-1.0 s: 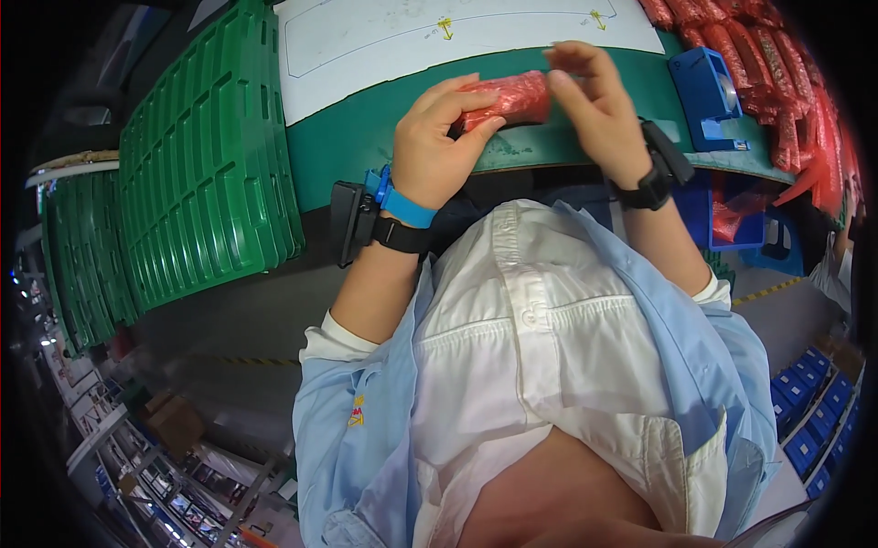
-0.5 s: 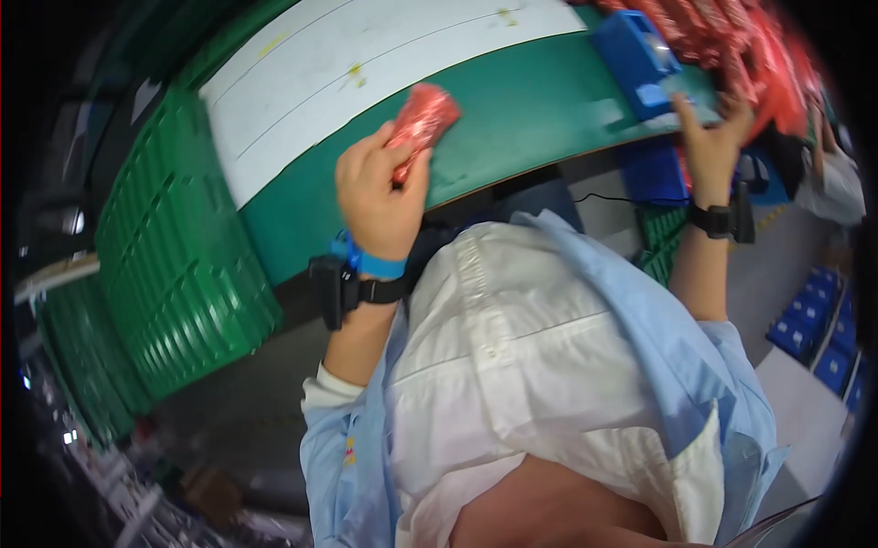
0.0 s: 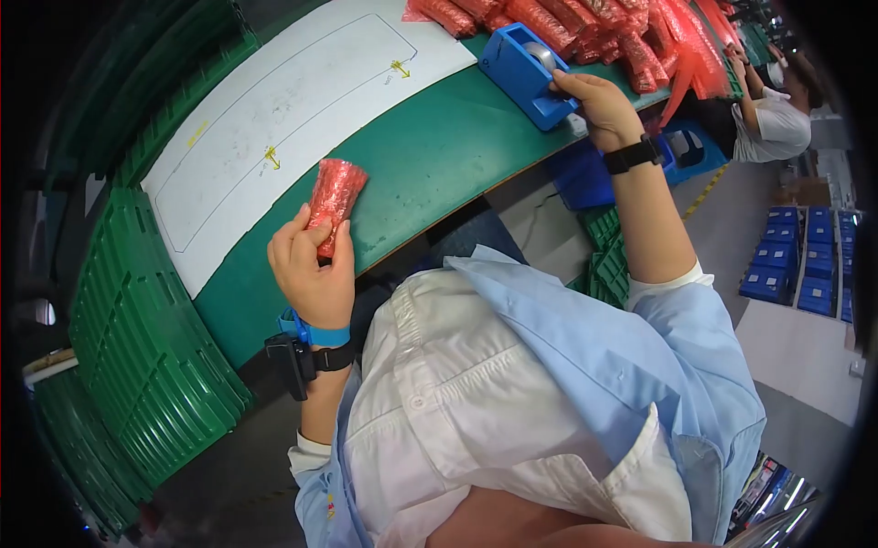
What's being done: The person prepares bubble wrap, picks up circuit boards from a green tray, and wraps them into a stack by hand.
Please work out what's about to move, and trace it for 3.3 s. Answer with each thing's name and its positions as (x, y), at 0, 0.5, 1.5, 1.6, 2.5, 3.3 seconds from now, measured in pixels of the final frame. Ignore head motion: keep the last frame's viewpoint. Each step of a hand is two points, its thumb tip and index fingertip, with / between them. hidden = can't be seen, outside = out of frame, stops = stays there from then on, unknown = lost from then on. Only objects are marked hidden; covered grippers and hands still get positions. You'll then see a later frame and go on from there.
red bubble-wrapped bundle: (333, 204) (339, 204) (330, 201) (332, 202) (332, 197) (346, 190)
strip of clear tape: (554, 74) (579, 95) (559, 124) (560, 125) (495, 178) (335, 186)
left hand: (342, 226)/(328, 223) (347, 226)/(333, 224) (341, 220)/(326, 218) (342, 219)/(326, 217) (341, 216)/(324, 214) (358, 219)/(340, 193)
right hand: (552, 73)/(546, 83) (623, 85)/(609, 84) (559, 131)/(552, 137) (558, 130)/(551, 136) (504, 175)/(496, 177) (340, 190)/(360, 211)

